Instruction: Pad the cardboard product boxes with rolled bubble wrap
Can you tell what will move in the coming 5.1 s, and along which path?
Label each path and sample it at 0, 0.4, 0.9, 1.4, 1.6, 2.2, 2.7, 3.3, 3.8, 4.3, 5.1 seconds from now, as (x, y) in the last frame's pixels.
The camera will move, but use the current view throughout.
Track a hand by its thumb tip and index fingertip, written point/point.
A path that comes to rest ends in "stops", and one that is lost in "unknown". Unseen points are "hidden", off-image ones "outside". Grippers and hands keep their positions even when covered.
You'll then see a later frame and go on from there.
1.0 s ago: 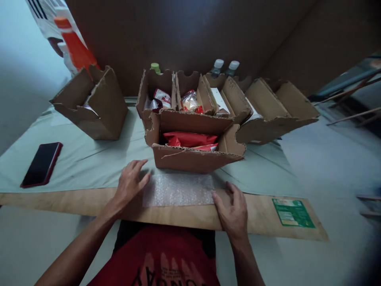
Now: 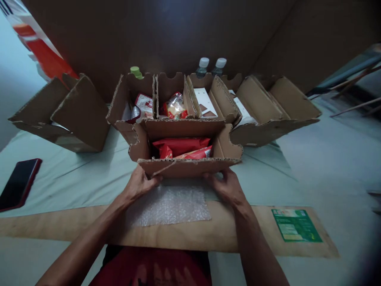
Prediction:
short bubble wrap strip: (170, 206) (173, 202) (175, 197) (152, 217) (139, 202) (134, 190) (134, 188) (136, 193) (133, 201) (133, 224) (167, 149)
left hand: (161, 174)/(161, 165) (146, 199)/(154, 186) (137, 200)/(143, 190) (114, 194)/(118, 173) (124, 173)/(126, 152) (116, 219)/(125, 206) (115, 210)/(111, 191) (121, 208)/(123, 193) (117, 206)/(120, 194) (122, 228)/(127, 214) (142, 171)/(149, 167)
right hand: (203, 170)/(206, 166) (193, 198)/(186, 191) (206, 194)/(203, 185) (175, 235)/(173, 205) (151, 241)/(147, 216) (146, 230)/(147, 208) (142, 210)/(136, 208) (139, 215)/(133, 209) (136, 216)/(131, 208) (138, 232)/(135, 214) (169, 139)/(163, 140)

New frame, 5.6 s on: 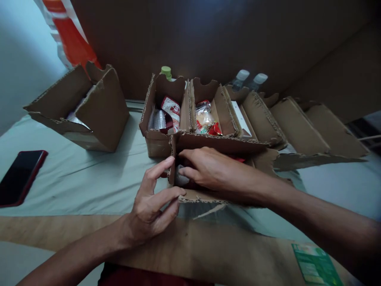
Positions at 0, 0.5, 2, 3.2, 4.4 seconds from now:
short bubble wrap strip: (182, 176) (182, 173) (92, 203) hidden hidden
cardboard box with red snack packets: (221, 171) (216, 168) (80, 181) (113, 119) (113, 119)
cardboard box with white and purple packs: (82, 110) (82, 110) (82, 110) (75, 107) (102, 195)
left hand: (173, 195)/(186, 191) (186, 200)/(174, 167) (110, 251)/(73, 225) (68, 129)/(60, 106) (47, 216)/(56, 186)
right hand: (180, 168)/(179, 166) (250, 199)/(251, 182) (116, 178)/(125, 148) (152, 175)/(148, 170) (159, 208)/(158, 184)

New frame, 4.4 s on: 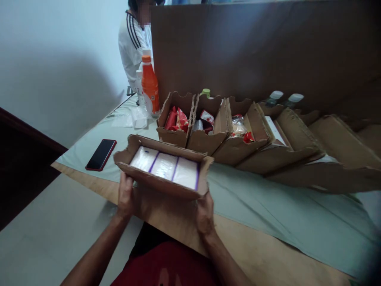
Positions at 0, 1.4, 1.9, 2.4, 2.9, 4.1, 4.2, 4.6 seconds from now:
cardboard box with white and purple packs: (164, 169) (215, 168) (215, 168) (215, 168) (215, 168) (212, 161) stops
long bubble wrap strip: (137, 118) (137, 170) (200, 239) (210, 231) (199, 212) (199, 205) stops
left hand: (131, 175)/(133, 161) (132, 168)/(132, 160) (194, 238)/(185, 245) (176, 230)/(178, 221) (158, 191)/(159, 184) (179, 176)/(178, 161) (175, 179)/(173, 163) (177, 206)/(185, 205)
right hand: (200, 190)/(198, 174) (233, 214)/(233, 204) (205, 245)/(215, 231) (252, 244)/(243, 237) (252, 233)/(252, 234) (229, 187)/(232, 182) (238, 195)/(239, 186) (209, 215)/(205, 202)

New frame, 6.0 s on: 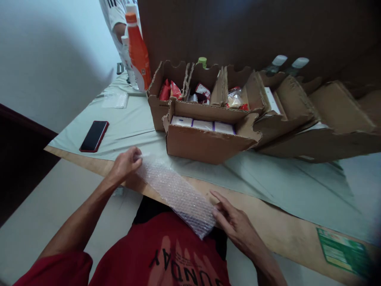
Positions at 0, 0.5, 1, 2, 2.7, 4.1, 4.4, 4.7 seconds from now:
long bubble wrap strip: (177, 195) (155, 178) (152, 165) (150, 165) (151, 178) (195, 181) (200, 168) (188, 178)
left hand: (138, 159)/(140, 155) (142, 164)/(147, 152) (143, 185)/(145, 170) (142, 182)/(143, 171) (144, 190)/(147, 177) (175, 183)/(176, 151) (176, 170)/(172, 148) (168, 173)/(163, 156)
right hand: (213, 208)/(206, 191) (165, 213)/(160, 213) (171, 193)/(170, 180) (162, 188)/(155, 182) (159, 191)/(153, 184) (208, 187)/(200, 183) (207, 177)/(204, 170) (198, 187)/(201, 170)

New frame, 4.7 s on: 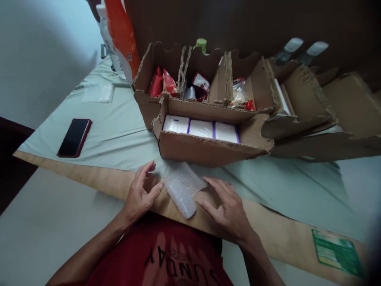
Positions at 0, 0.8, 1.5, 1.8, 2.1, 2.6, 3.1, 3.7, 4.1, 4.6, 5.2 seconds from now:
long bubble wrap strip: (183, 189) (207, 199) (181, 201) (187, 203) (187, 201) (210, 202) (185, 196) (183, 193) (183, 196) (185, 198) (219, 122)
left hand: (161, 183)/(155, 162) (152, 197)/(158, 195) (165, 206)/(172, 204) (148, 200)/(153, 192) (139, 199)/(138, 199) (162, 189)/(162, 174) (170, 191)/(169, 174) (161, 192)/(163, 172) (159, 192)/(155, 192) (160, 197)/(163, 179) (168, 121)/(175, 102)

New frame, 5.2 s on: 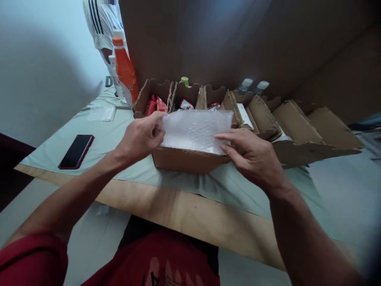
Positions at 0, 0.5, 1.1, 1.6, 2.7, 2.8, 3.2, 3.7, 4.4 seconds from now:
cardboard box with white and purple packs: (190, 153) (190, 153) (190, 153) (190, 153) (215, 172) (179, 168) (94, 150) (113, 122) (128, 107)
long bubble wrap strip: (195, 132) (192, 143) (193, 141) (191, 138) (203, 168) (172, 165) (89, 147) (112, 118) (128, 100)
left hand: (160, 131)/(165, 119) (164, 139)/(172, 139) (171, 133)/(173, 132) (165, 126)/(171, 124) (187, 196)/(165, 157) (156, 194)/(140, 169) (99, 182)/(69, 173) (128, 152)/(101, 138) (131, 136)/(123, 125)
right hand: (223, 144)/(213, 139) (217, 146)/(226, 155) (214, 144)/(215, 147) (231, 136)/(226, 137) unknown

